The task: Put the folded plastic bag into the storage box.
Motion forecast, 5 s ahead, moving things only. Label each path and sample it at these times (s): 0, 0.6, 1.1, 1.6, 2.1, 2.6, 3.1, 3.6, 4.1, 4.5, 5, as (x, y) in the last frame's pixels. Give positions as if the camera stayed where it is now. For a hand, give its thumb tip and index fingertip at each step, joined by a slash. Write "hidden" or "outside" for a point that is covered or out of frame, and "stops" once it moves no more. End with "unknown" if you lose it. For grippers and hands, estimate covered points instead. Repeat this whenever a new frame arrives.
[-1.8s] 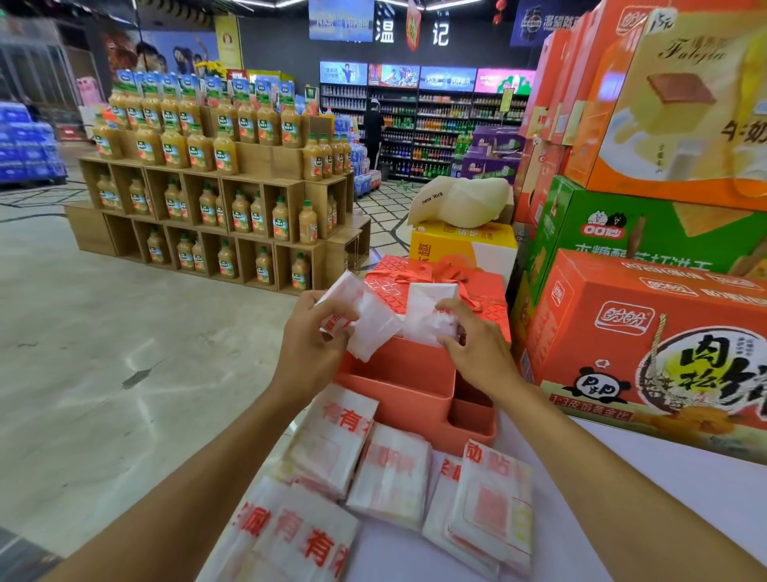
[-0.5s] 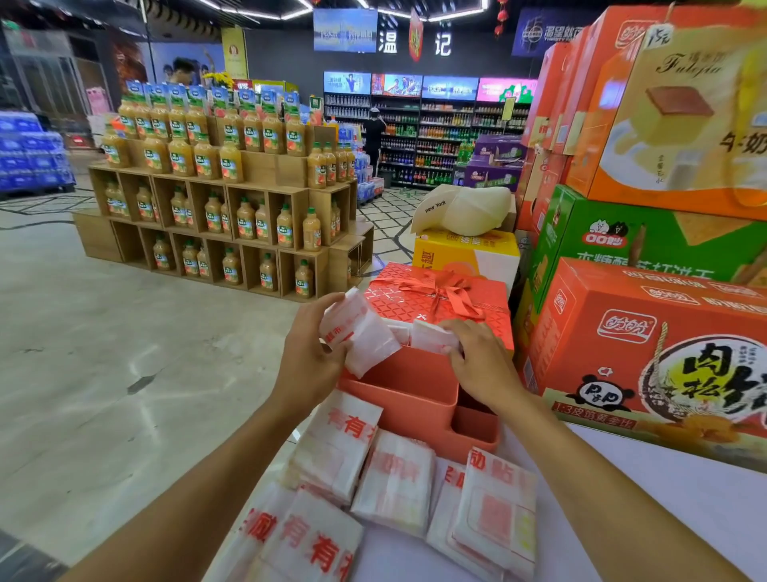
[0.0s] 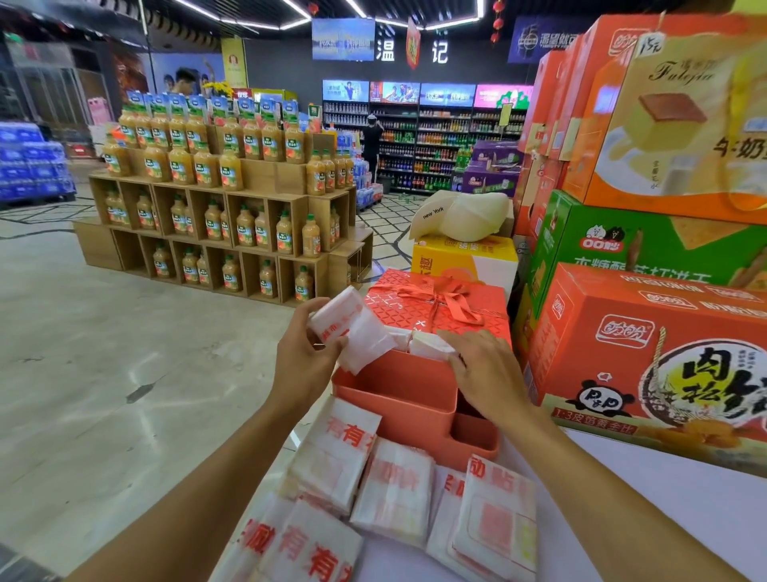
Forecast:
folded white plastic bag: (354, 330) (364, 325) (372, 317) (388, 312) (388, 315) (387, 319) (391, 325) (388, 326) (391, 338) (394, 338) (388, 340)
left hand: (346, 336)/(330, 301) (345, 322)/(345, 303) (366, 329)/(364, 298) (381, 321)/(383, 292) (381, 325)/(382, 297) (379, 319)/(378, 279) (394, 337)/(389, 302) (390, 329)/(392, 304) (383, 335)/(391, 326) (377, 341)/(390, 340) (351, 364)/(361, 342)
right hand: (454, 358)/(443, 336) (433, 366)/(444, 327) (410, 408)/(434, 339) (410, 402)/(432, 342) (410, 401)/(431, 342) (409, 401)/(430, 342) (410, 401)/(429, 343) (409, 401)/(429, 342) (409, 403)/(428, 343) (426, 369)/(427, 339) (442, 379)/(442, 343)

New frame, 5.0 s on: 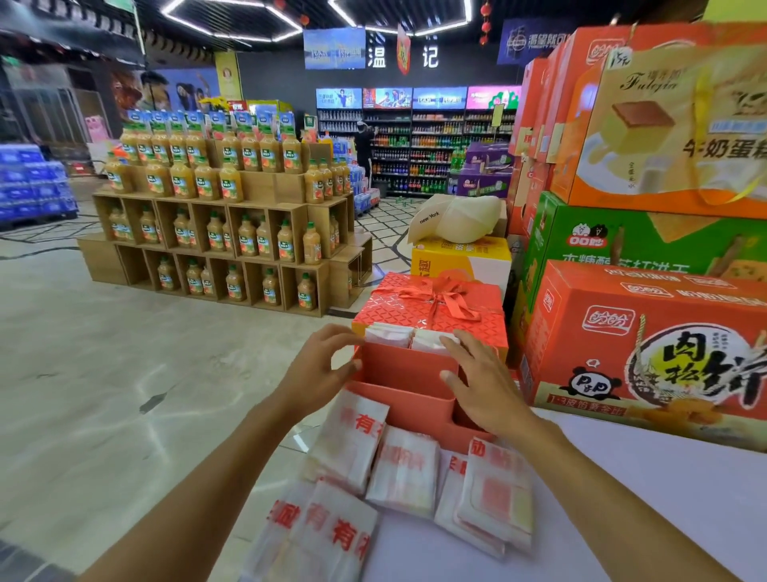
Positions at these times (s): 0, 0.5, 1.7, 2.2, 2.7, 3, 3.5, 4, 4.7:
folded white plastic bag: (349, 438) (359, 438) (353, 427) (360, 384) (362, 335) (361, 333) (360, 340) (355, 337) (373, 335)
folded white plastic bag: (497, 490) (488, 490) (489, 461) (475, 393) (433, 348) (431, 363) (427, 369) (426, 374) hidden
left hand: (359, 360)/(367, 340) (357, 492)/(361, 423) (329, 428)/(345, 412) (338, 382)/(347, 359) (353, 343)/(351, 298) (355, 338)/(354, 299) (351, 345)/(349, 308) (348, 343)/(345, 302) (357, 340)/(363, 299)
right hand: (443, 371)/(441, 337) (466, 522)/(479, 445) (515, 501)/(498, 462) (480, 411)/(491, 378) (437, 352)/(442, 325) (444, 364)/(436, 341) (448, 355)/(452, 348) (456, 361)/(450, 353) (420, 398)/(425, 355)

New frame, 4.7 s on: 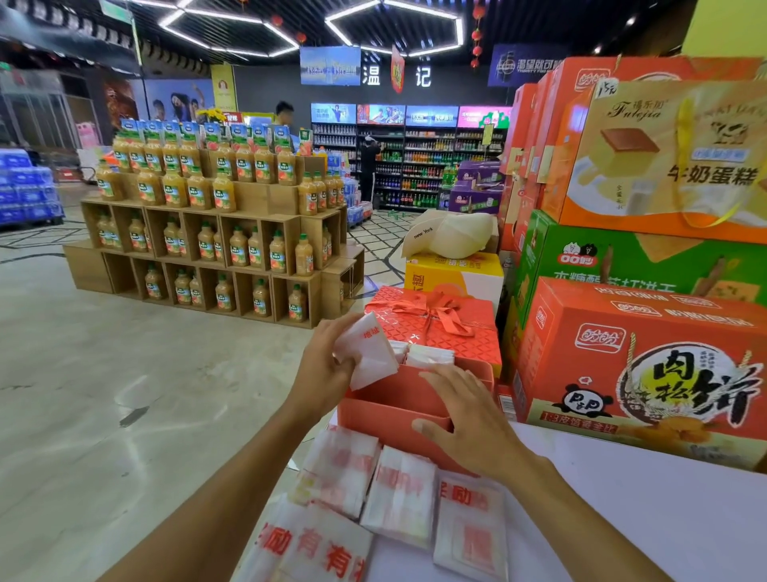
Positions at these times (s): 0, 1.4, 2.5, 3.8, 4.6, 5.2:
folded white plastic bag: (368, 350) (376, 378) (373, 396) stops
folded white plastic bag: (326, 548) (326, 548) (339, 572) (348, 376) (366, 344) (360, 350)
folded white plastic bag: (471, 527) (471, 527) (460, 530) (458, 406) (422, 376) (422, 390)
left hand: (352, 355)/(359, 314) (361, 362)/(371, 348) outside/(346, 549) (335, 380)/(348, 343) (359, 338)/(361, 316) (351, 345)/(352, 322)
right hand: (415, 416)/(420, 371) (410, 416)/(434, 359) outside/(461, 493) (466, 413)/(464, 366) (432, 374)/(423, 350) (436, 378)/(432, 370)

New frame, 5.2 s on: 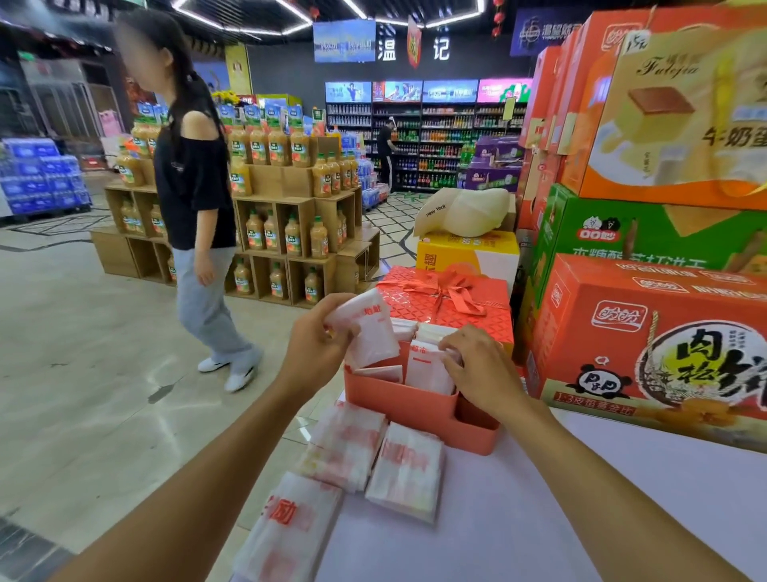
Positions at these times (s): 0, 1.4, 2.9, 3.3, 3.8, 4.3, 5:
folded white plastic bag: (367, 328) (388, 347) (375, 373) stops
folded white plastic bag: (345, 445) (345, 445) (359, 445) (361, 460) (364, 430) (370, 329) (383, 340)
folded white plastic bag: (406, 470) (406, 470) (397, 471) (406, 474) (450, 439) (458, 352) (437, 352)
left hand: (357, 322)/(358, 299) (359, 342)/(383, 328) (344, 488)/(360, 422) (356, 496)/(366, 447) (338, 433)/(355, 418) (347, 313)/(353, 286) (365, 328)/(383, 308)
right hand: (444, 356)/(441, 348) (424, 396)/(438, 344) (384, 527)/(405, 434) (419, 512)/(411, 454) (471, 460)/(450, 434) (465, 356)/(467, 317) (446, 348)/(436, 316)

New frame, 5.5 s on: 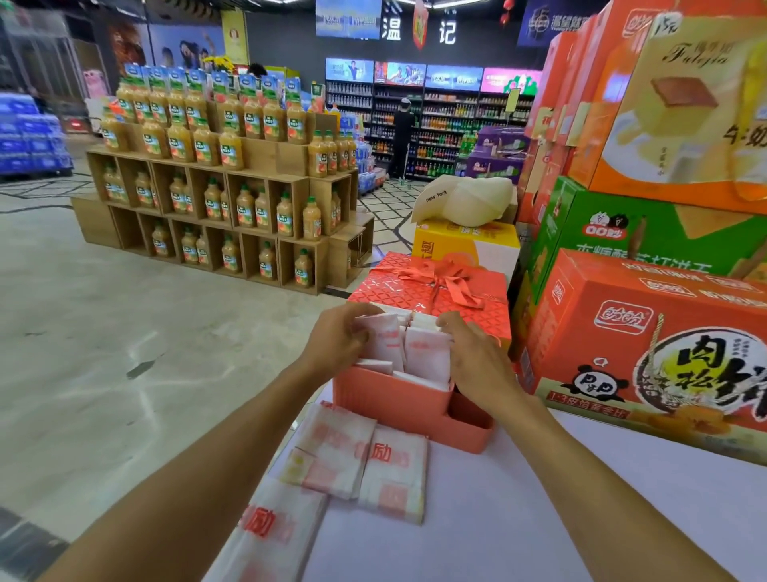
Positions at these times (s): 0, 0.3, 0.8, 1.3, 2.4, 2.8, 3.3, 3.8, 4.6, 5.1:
folded white plastic bag: (332, 449) (332, 449) (332, 449) (332, 449) (332, 449) (347, 455) (405, 484) (374, 430) (369, 292) (361, 301)
folded white plastic bag: (394, 472) (394, 472) (394, 472) (394, 472) (394, 472) (392, 475) (459, 504) (485, 447) (439, 324) (426, 345)
left hand: (357, 333)/(378, 312) (353, 336)/(381, 319) (360, 340)/(387, 324) (358, 337)/(385, 319) (353, 401)/(348, 339) (332, 504)/(345, 432) (395, 518)/(401, 466) (347, 441)/(369, 427) (352, 288)/(360, 275) (346, 294)/(355, 282)
right hand: (462, 350)/(437, 327) (454, 349)/(428, 334) (427, 376)/(433, 335) (417, 393)/(422, 344) (428, 422)/(453, 358) (372, 526)/(396, 443) (491, 542)/(463, 483) (515, 479)/(506, 448) (453, 332)/(450, 298) (449, 345)/(431, 326)

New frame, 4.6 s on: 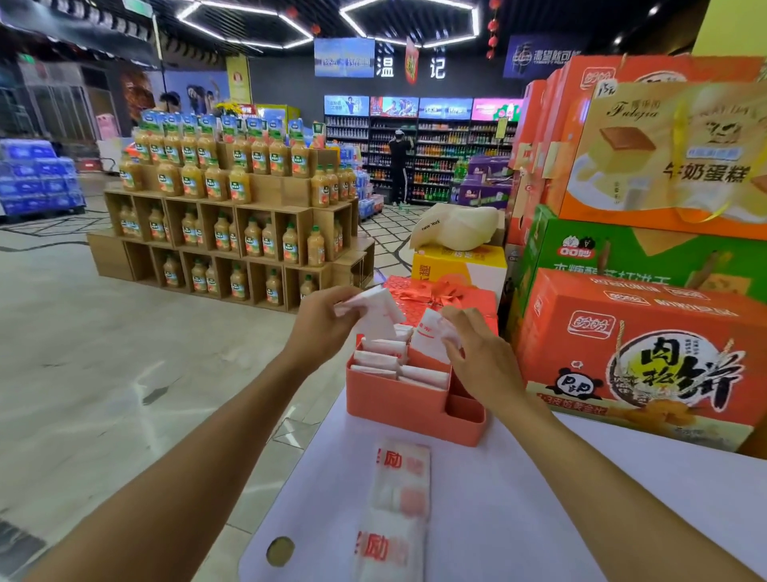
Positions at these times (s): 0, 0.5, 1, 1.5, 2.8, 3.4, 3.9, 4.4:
folded white plastic bag: (375, 311) (369, 318) (381, 320) (381, 329) (395, 344) (385, 345) stops
folded white plastic bag: (434, 335) (425, 355) (420, 356) (426, 358) stops
folded white plastic bag: (388, 550) (388, 550) (388, 550) (388, 550) (388, 550) (388, 550) (375, 550) (376, 534)
folded white plastic bag: (401, 478) (401, 478) (401, 478) (401, 478) (401, 478) (401, 478) (428, 484) (452, 512)
left hand: (362, 307)/(367, 297) (356, 312)/(364, 303) (368, 309)/(376, 300) (368, 318)/(379, 311) (379, 352)/(392, 341) (371, 452)/(368, 402) outside/(374, 537) outside/(377, 560)
right hand: (446, 341)/(441, 312) (444, 354)/(428, 338) (415, 393)/(422, 351) (413, 391)/(421, 348) (413, 390)/(422, 347) (430, 445)/(439, 390) (433, 532)/(432, 467) (471, 548)/(449, 478)

